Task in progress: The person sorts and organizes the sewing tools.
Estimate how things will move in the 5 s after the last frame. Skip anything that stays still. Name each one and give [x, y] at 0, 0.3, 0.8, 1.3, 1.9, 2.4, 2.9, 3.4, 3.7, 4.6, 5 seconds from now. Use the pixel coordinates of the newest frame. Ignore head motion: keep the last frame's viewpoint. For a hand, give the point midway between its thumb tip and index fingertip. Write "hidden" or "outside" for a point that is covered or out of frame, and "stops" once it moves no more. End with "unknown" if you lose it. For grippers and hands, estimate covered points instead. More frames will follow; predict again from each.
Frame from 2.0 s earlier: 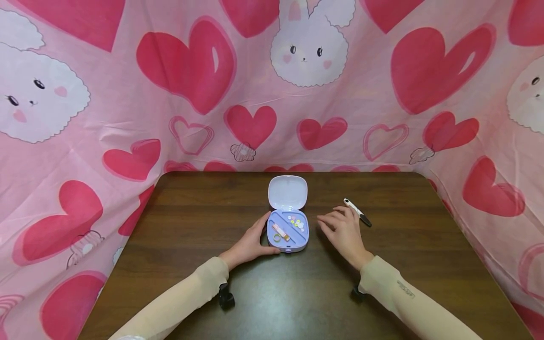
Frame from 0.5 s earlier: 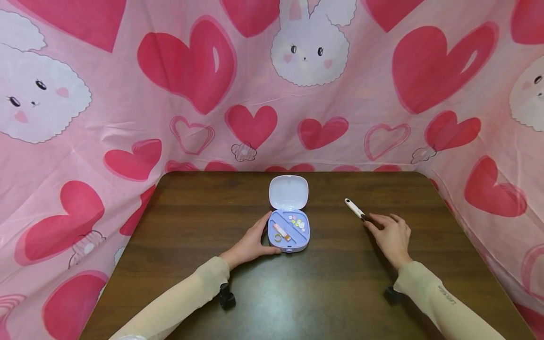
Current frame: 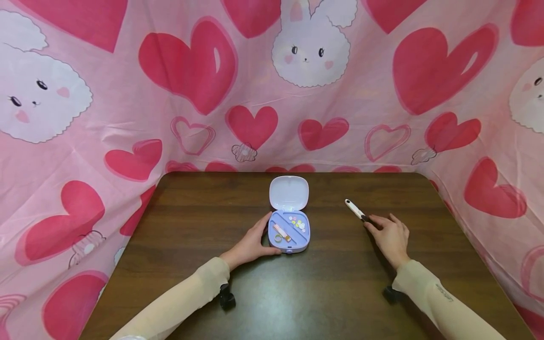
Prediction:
white thread snips with black cap: [359, 212] [359, 212] [358, 211] [357, 210] [351, 210] [342, 213] [333, 215] [324, 217] [318, 219] [301, 223] [297, 224]
right hand: [370, 222] [370, 223] [370, 222] [369, 220] [363, 222] [355, 224] [346, 226] [337, 228] [331, 230] [314, 233] [309, 234]

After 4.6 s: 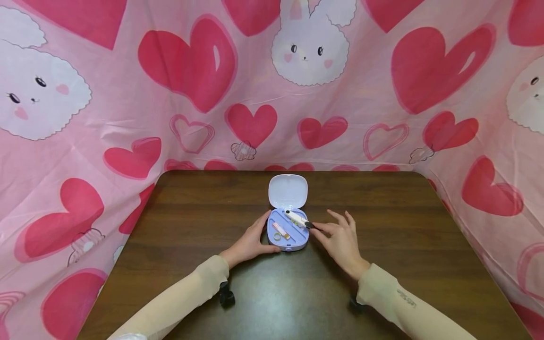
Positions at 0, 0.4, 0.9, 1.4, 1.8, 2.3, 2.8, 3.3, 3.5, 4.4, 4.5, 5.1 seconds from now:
white thread snips with black cap: [300, 221] [296, 222] [292, 223] stops
right hand: [313, 231] [308, 232] [303, 233] [299, 234] [298, 236] [298, 237] [298, 239] [299, 239] [301, 235] [314, 186] [311, 183] [301, 178]

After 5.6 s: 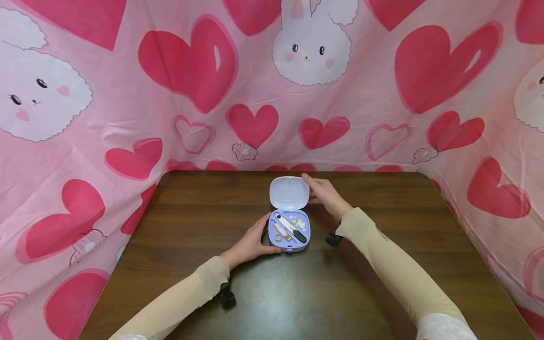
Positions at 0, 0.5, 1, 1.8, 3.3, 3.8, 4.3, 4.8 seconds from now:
right hand: [301, 180] [301, 184] [302, 195] [301, 206] [300, 230] [300, 237] stops

